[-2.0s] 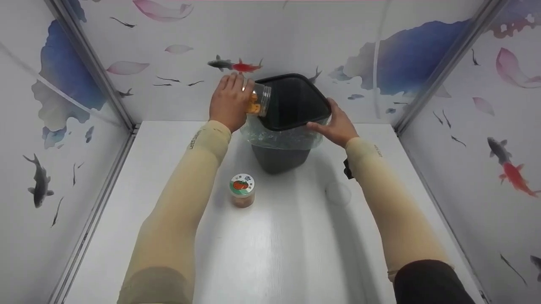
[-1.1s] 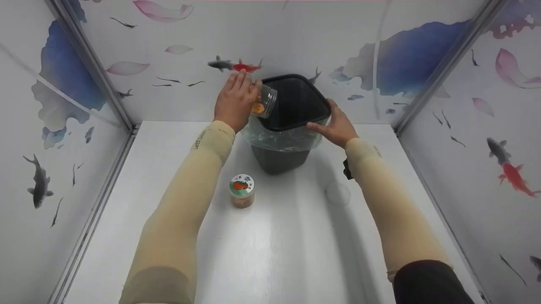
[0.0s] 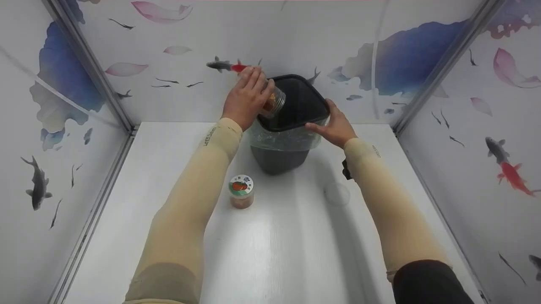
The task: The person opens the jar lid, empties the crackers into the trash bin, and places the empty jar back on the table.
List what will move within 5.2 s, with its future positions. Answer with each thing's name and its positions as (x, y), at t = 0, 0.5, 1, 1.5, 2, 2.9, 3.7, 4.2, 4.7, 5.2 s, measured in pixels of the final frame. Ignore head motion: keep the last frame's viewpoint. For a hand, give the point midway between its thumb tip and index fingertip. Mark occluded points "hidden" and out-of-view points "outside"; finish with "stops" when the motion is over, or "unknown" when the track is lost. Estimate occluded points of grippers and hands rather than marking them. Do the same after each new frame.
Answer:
clear plastic cracker jar: (266, 96) (267, 96) (266, 95) (267, 95) (264, 91) (250, 94) (285, 159) (298, 191) (302, 202) (308, 198)
left hand: (266, 95) (268, 97) (270, 96) (270, 94) (264, 89) (253, 98) (290, 162) (302, 195) (306, 205) (310, 201)

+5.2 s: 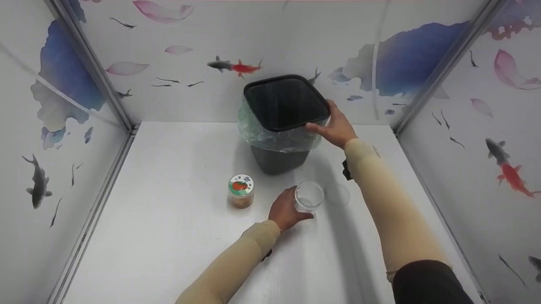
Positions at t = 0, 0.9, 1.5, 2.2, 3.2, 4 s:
left hand: (310, 201) (311, 199) (304, 198) (283, 195) (240, 190) (246, 192)

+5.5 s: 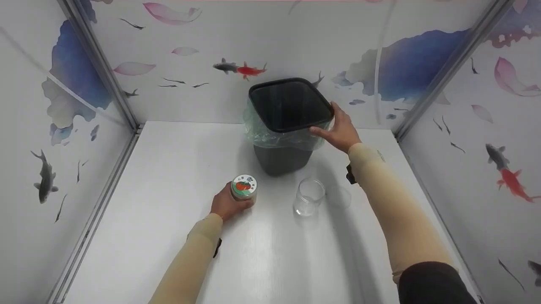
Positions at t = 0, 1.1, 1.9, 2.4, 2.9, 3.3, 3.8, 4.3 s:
right hand: (325, 118) (292, 155) (262, 183) (264, 184) (257, 186) (251, 189) stops

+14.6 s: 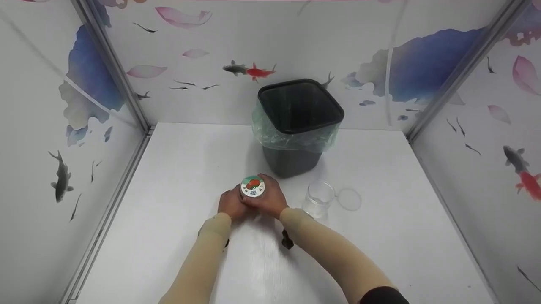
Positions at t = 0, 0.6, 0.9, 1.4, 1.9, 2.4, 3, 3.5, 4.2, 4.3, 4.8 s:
jar lid with colorful printed label: (253, 186) (253, 187) (253, 186) (253, 186) (253, 186) (253, 186) (252, 183) (263, 182) (279, 181) (280, 181) (279, 185)
right hand: (257, 187) (257, 188) (256, 187) (257, 188) (255, 187) (258, 188) (255, 185) (266, 182) (281, 183) (282, 183) (282, 188)

